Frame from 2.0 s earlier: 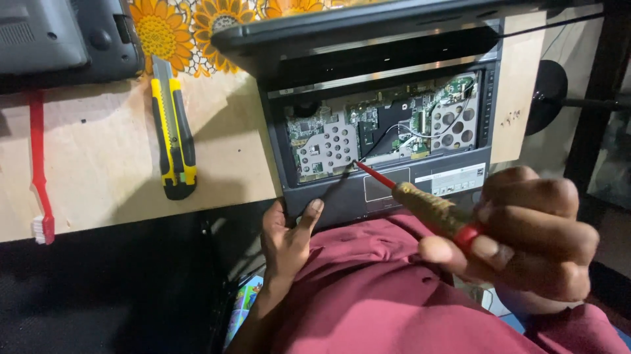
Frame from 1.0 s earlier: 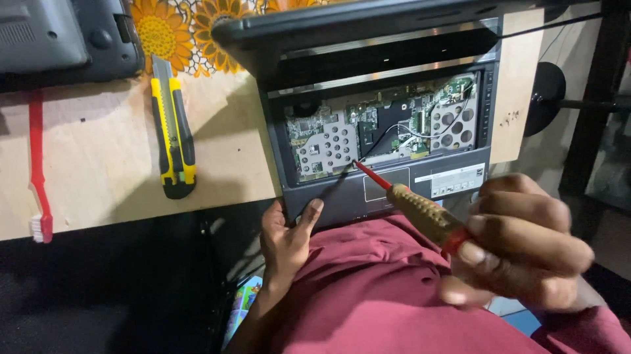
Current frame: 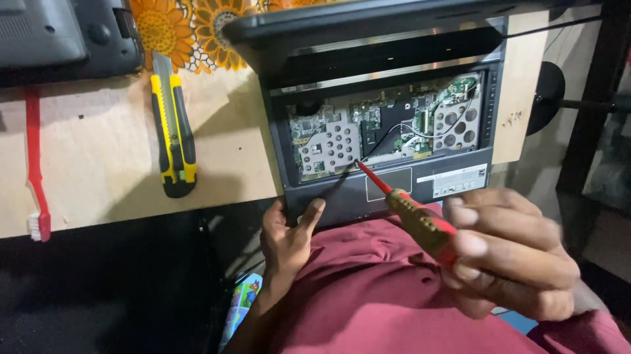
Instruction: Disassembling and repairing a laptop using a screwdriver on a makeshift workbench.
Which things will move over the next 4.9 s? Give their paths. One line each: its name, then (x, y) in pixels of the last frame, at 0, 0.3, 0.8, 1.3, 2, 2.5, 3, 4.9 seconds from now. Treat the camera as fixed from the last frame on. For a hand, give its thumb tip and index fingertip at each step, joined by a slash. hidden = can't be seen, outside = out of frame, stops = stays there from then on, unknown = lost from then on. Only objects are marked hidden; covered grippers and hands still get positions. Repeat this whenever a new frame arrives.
red and tan screwdriver: (412, 213) (411, 218) (415, 219) (414, 217) (437, 200) (433, 197) (431, 198) (546, 232)
right hand: (448, 278)/(469, 274) (420, 268)/(472, 282) (428, 268)/(480, 283) (424, 262)/(473, 265) (438, 234)/(507, 229) (440, 239)/(501, 223) (437, 238)/(502, 227) (587, 224)/(615, 234)

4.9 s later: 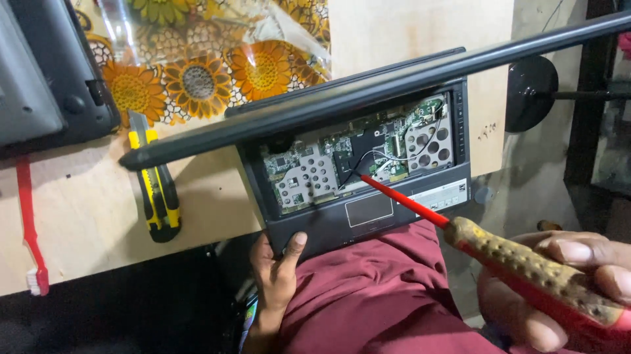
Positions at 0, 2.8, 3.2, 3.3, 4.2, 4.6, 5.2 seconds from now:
red and tan screwdriver: (498, 254) hidden hidden hidden hidden outside outside
open black Acer laptop: (357, 152) hidden (475, 175) (465, 181) (378, 166) (377, 178) (377, 178)
sunflower-print plastic tablecloth: (207, 54) (207, 54) (207, 54) (207, 54) (207, 54) outside outside
left hand: (301, 238)/(297, 238) (167, 182)/(150, 162) (158, 164)/(154, 153) (158, 164)/(158, 152) (144, 135)/(131, 115) (84, 18)/(91, 19) outside

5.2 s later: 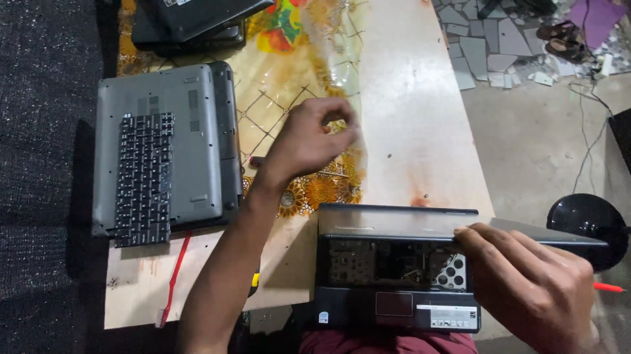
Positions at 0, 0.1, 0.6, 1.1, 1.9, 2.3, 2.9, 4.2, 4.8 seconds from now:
red and tan screwdriver: (603, 287) (601, 286) (583, 273) outside (459, 147) (452, 155) (503, 181) (530, 166) (511, 166)
open black Acer laptop: (404, 264) (403, 262) (403, 260) (431, 243) stops
sunflower-print plastic tablecloth: (291, 98) (292, 91) (317, 78) (340, 54) (356, 51) (359, 58) (359, 64) (368, 95) (357, 85)
left hand: (351, 135)/(353, 133) (369, 138)/(370, 137) (413, 142)/(409, 142) (394, 153)/(384, 157) (376, 155)/(374, 152) (351, 176)/(351, 170) (381, 152)/(382, 145) (475, 156)/(473, 160) (482, 185)/(480, 183)
right hand: (476, 248)/(464, 232) (472, 251)/(462, 234) (461, 252)/(446, 218) (506, 225)/(517, 206) (400, 154)/(401, 158) (397, 160)/(399, 163) (429, 198)/(429, 199) (500, 169)/(501, 165) (489, 170)/(488, 166)

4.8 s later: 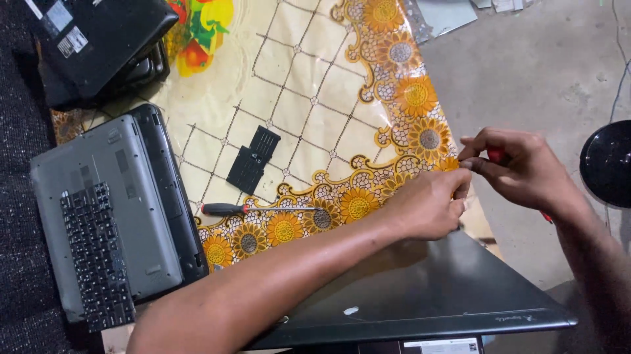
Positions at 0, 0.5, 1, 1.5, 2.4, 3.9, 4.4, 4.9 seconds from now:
red and tan screwdriver: (503, 159) (493, 187) (508, 201) (466, 188) (540, 228) (534, 201) (532, 200) hidden
open black Acer laptop: (404, 300) (404, 300) (404, 300) (404, 300) (404, 300) (404, 300) (402, 286) (395, 285)
sunflower-print plastic tablecloth: (281, 103) (270, 101) (255, 99) (269, 92) (259, 89) (283, 109) (293, 109) (292, 104)
left hand: (457, 202)/(454, 200) (425, 202)/(420, 196) (412, 199)/(408, 198) (437, 238)/(437, 229) (345, 180)/(336, 137) (276, 263)/(324, 271) (276, 319)/(283, 314) (271, 327)/(277, 324)
right hand: (474, 167)/(471, 164) (451, 172)/(453, 167) (470, 192)/(468, 186) (437, 190)/(437, 186) (457, 186)/(454, 197) (439, 214)/(426, 207) (447, 212)/(430, 207) (454, 210)/(444, 203)

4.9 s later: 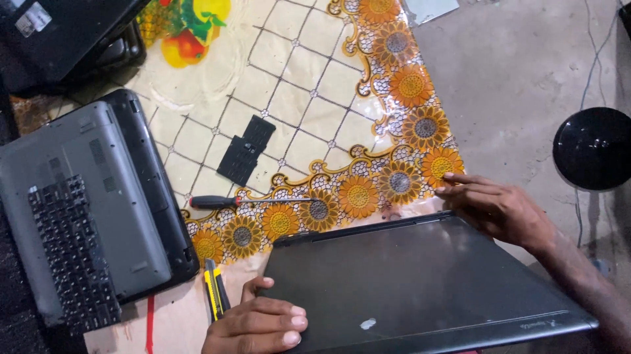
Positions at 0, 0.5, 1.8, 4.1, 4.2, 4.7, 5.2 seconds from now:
open black Acer laptop: (404, 290) (382, 290) (383, 287) (371, 297) stops
sunflower-print plastic tablecloth: (291, 103) (277, 106) stops
left hand: (289, 345)/(296, 342) (262, 339)/(279, 330) (278, 341)/(278, 333) (259, 331)/(250, 319) (233, 304)/(228, 293) (260, 191)/(264, 184) (229, 209)/(231, 206)
right hand: (457, 213)/(448, 206) (474, 225)/(454, 208) (295, 202)/(295, 202) unknown

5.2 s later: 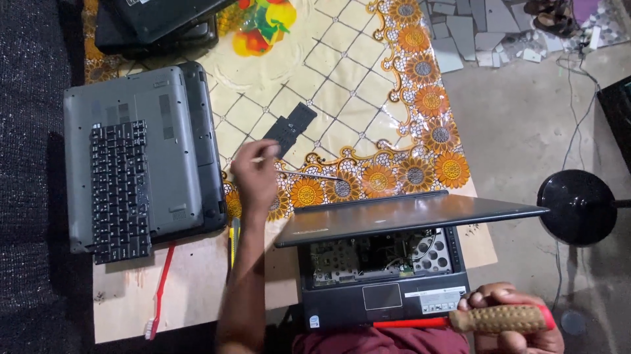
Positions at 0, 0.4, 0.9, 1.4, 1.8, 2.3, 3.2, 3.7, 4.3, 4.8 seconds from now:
red and tan screwdriver: (473, 320) (449, 314) outside outside outside outside (404, 303) (402, 300) (400, 298) (385, 300)
open black Acer laptop: (380, 256) (380, 256) (380, 256) (380, 256) (380, 256) (380, 256) (380, 256) (376, 242) stops
left hand: (273, 154)/(275, 152) (294, 279)/(301, 274) (332, 317)/(336, 311) (333, 318)/(337, 313) (335, 318)/(340, 314) (333, 314)/(341, 306) (289, 241)/(265, 225) (340, 272)/(338, 263) (342, 274)/(340, 261) (345, 274)/(342, 260)
right hand: (505, 331)/(500, 298) (520, 334)/(521, 308) outside/(439, 345) outside outside outside/(437, 351) (412, 327)/(443, 316) (412, 324)/(439, 311) (411, 322)/(431, 303) (393, 328)/(402, 315)

